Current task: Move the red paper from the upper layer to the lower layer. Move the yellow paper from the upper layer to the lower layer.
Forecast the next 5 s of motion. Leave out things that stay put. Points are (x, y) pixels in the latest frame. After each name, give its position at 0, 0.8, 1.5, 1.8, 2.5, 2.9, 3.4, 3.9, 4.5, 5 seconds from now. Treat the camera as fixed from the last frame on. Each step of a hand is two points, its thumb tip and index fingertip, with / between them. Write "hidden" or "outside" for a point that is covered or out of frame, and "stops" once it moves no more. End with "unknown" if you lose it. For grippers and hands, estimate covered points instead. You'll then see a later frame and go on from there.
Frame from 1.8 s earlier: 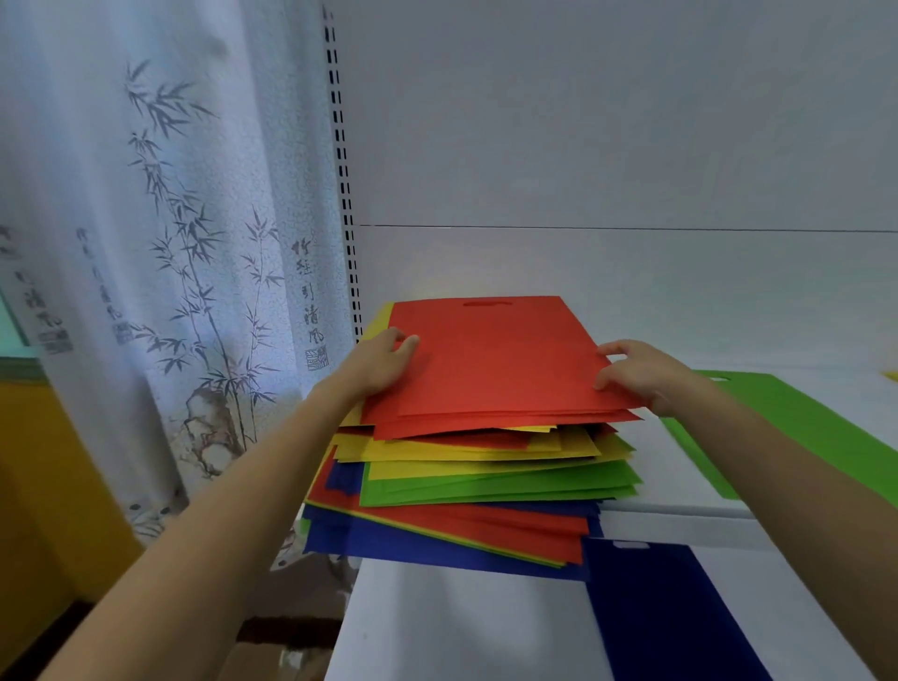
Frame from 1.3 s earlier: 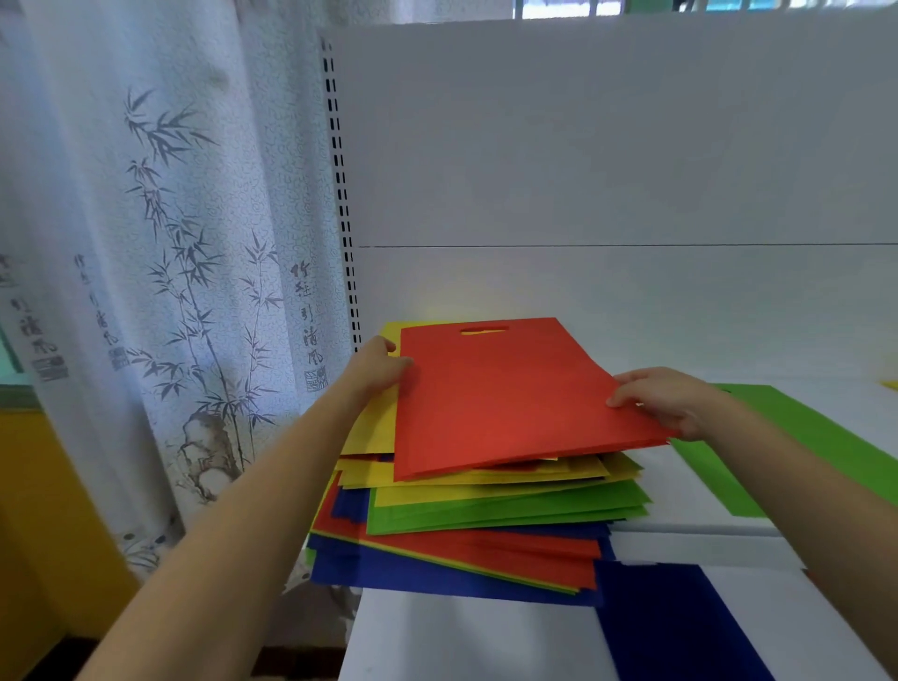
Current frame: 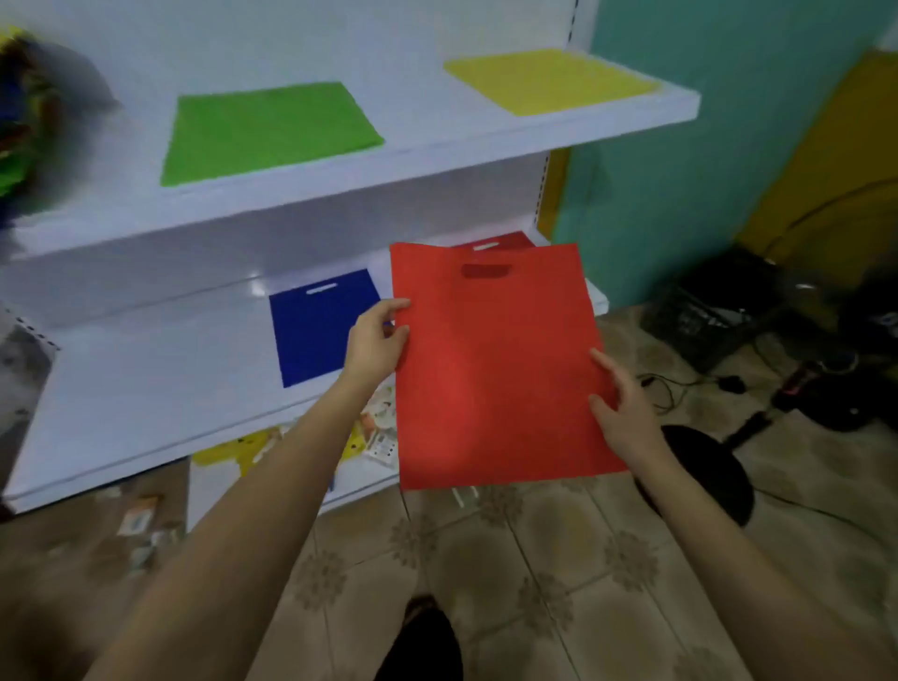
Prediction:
red paper-like bags: (498, 362) (515, 301) (487, 276) stops
left hand: (402, 327)/(406, 302) (471, 276)/(463, 260) (479, 275)/(459, 263) (442, 281)/(425, 263) outside outside outside outside outside outside
right hand: (591, 396)/(587, 350) (588, 285)/(576, 266) (556, 274)/(555, 255) (492, 305)/(476, 284) outside outside outside outside outside/(51, 27) (42, 97)/(59, 47)

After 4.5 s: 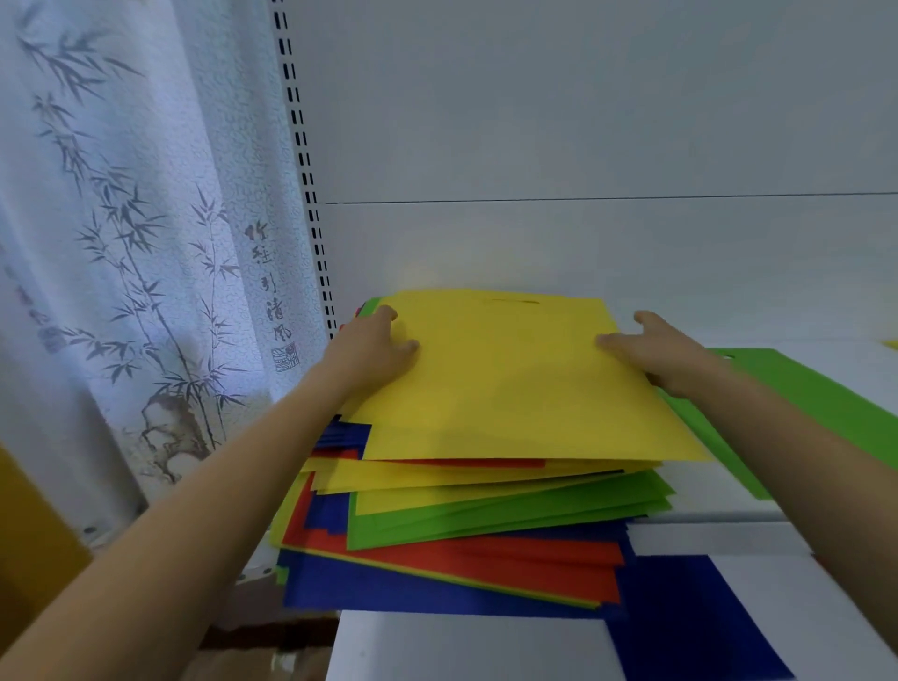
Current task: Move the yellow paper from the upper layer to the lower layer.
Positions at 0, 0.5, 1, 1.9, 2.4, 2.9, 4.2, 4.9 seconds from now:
yellow paper-like bags: (512, 374) (552, 391) outside outside outside outside stops
yellow paper-like bags: hidden (384, 338) (384, 338) (384, 338) (384, 338) (384, 338) (384, 338) (475, 364)
left hand: (418, 338)/(394, 308) (485, 336)/(461, 301) (867, 401)/(860, 358) outside outside outside (408, 353)/(392, 326) (418, 340)/(404, 309)
right hand: (596, 337)/(626, 315) (674, 396)/(681, 348) outside outside outside outside (564, 336)/(553, 306) (558, 351)/(577, 326)

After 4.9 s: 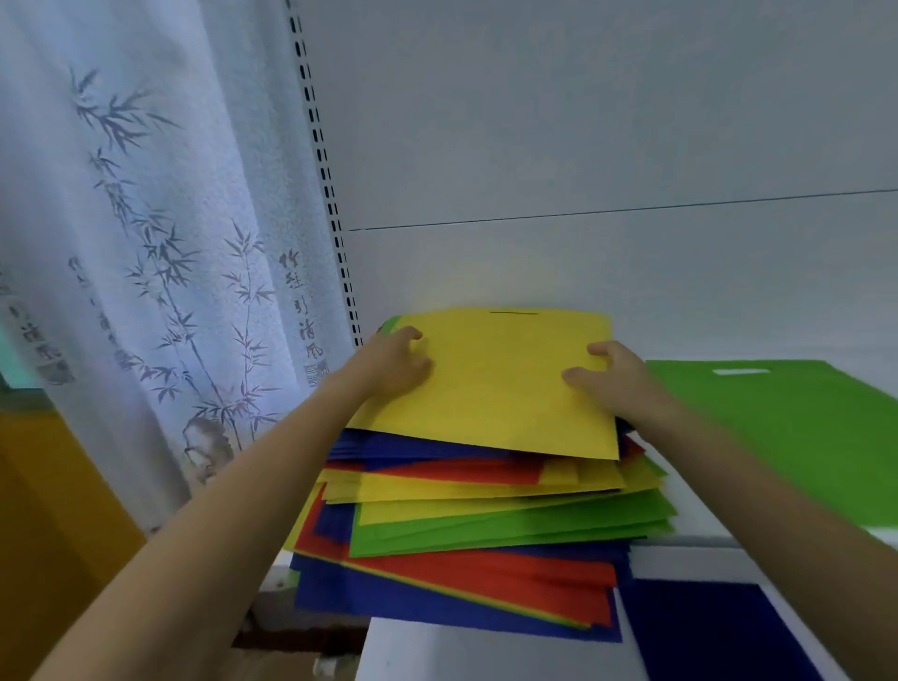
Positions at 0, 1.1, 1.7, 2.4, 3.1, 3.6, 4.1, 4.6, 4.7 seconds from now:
yellow paper-like bags: (498, 379) (524, 384) (568, 424) outside outside outside outside outside outside
left hand: (430, 358)/(418, 328) (442, 344)/(423, 327) (456, 361)/(453, 334) outside outside outside outside outside outside
right hand: (565, 367)/(588, 342) (602, 382)/(619, 349) (679, 431)/(678, 375) outside outside outside outside outside outside

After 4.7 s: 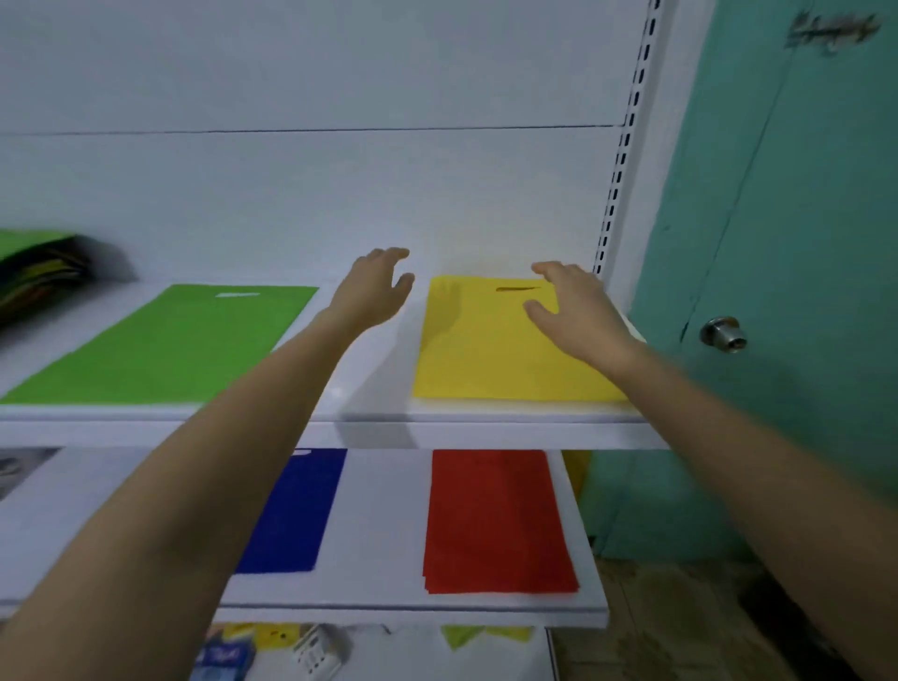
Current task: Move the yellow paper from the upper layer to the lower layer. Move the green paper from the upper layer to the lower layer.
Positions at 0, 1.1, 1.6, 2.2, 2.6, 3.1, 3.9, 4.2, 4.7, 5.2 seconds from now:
green paper-like bags: (28, 241) (28, 241) (48, 297) (77, 300) (57, 323) (55, 346) (213, 334) (221, 348) (130, 342) (130, 342)
left hand: (407, 272)/(401, 248) outside outside outside outside outside (124, 275)/(130, 240) (150, 295)/(159, 267) (44, 252)/(54, 217) outside
right hand: (527, 299)/(534, 263) outside outside outside outside outside (232, 322)/(246, 267) (251, 334)/(285, 292) (159, 297)/(176, 264) outside

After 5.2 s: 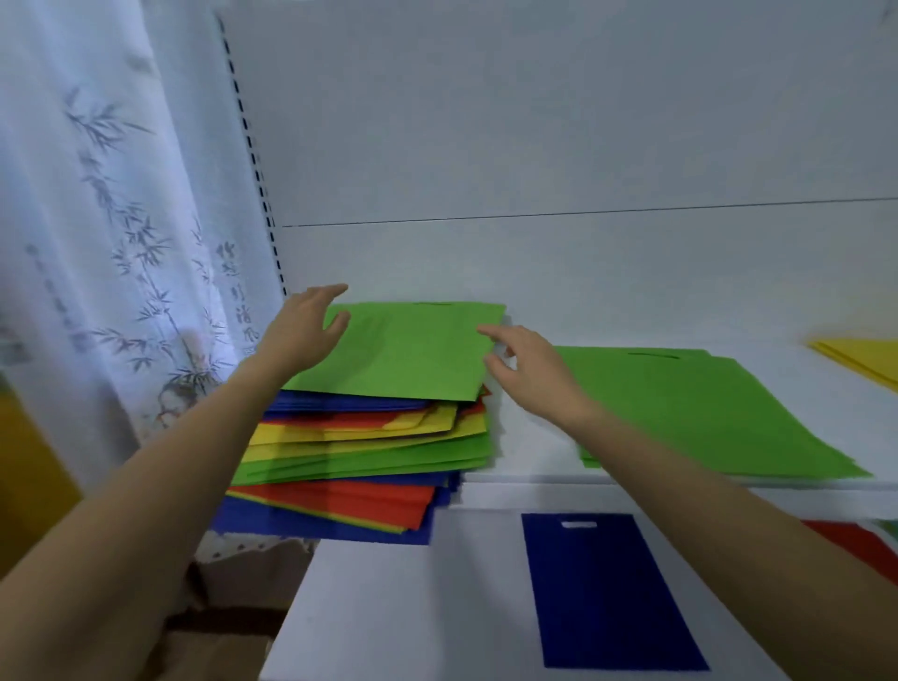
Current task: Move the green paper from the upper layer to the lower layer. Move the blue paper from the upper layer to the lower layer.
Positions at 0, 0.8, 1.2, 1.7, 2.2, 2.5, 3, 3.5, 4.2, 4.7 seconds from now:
green paper-like bags: (400, 348) (395, 365) (407, 375) (428, 390) (726, 582) (881, 586) (716, 373) (675, 405) stops
blue paper-like bags: hidden (339, 339) (339, 339) (339, 339) (339, 339) (339, 339) (339, 339) (339, 339) (339, 339) (393, 350)
left hand: (346, 315)/(342, 284) (328, 352)/(332, 334) (353, 342)/(335, 310) (364, 353)/(363, 306) (581, 486)/(580, 403) (693, 490)/(680, 411) (608, 345)/(589, 300) (592, 371)/(573, 341) (320, 347)/(314, 321) (274, 336)/(281, 316)
right hand: (486, 351)/(478, 322) (469, 380)/(488, 336) (476, 398)/(491, 343) (521, 398)/(530, 344) (886, 678)/(888, 599) outside (833, 404)/(834, 357) (778, 411)/(777, 374) (490, 373)/(476, 344) (445, 348)/(453, 328)

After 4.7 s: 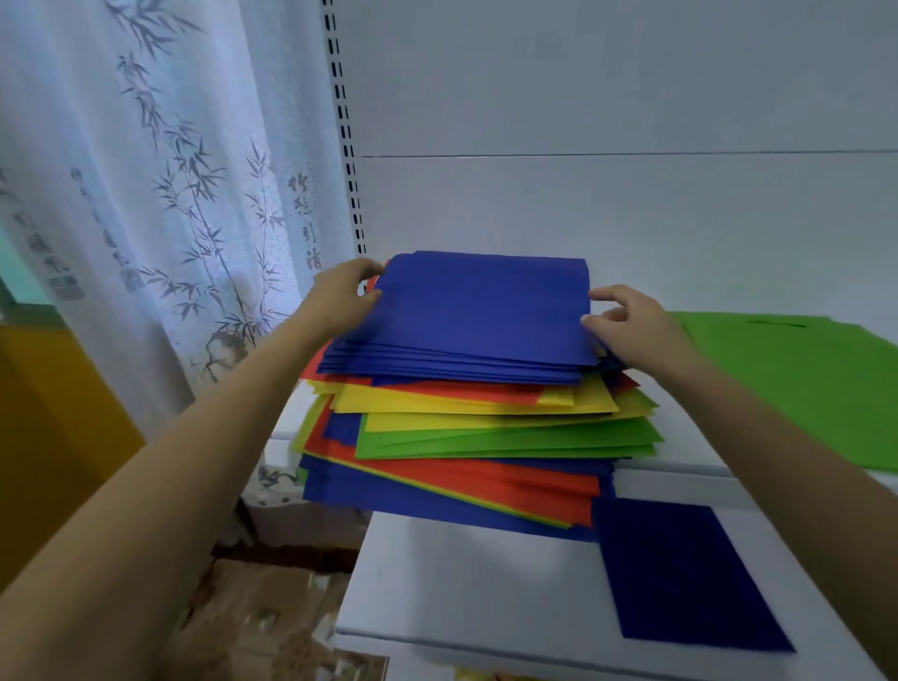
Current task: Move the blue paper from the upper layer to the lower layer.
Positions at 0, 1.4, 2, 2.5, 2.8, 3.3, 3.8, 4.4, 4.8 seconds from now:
blue paper-like bags: (474, 306) (544, 405) (623, 622) outside outside (687, 577) stops
left hand: (377, 286)/(380, 263) (452, 303)/(428, 274) (534, 597)/(479, 505) outside outside/(660, 621) (625, 540)/(614, 503) (635, 574)/(620, 534) (692, 667)/(677, 592) (571, 493)/(581, 424)
right hand: (584, 311)/(585, 287) (663, 391)/(653, 322) outside/(797, 570) outside outside (783, 607)/(771, 574) (794, 662)/(784, 616) outside (709, 559)/(670, 498)

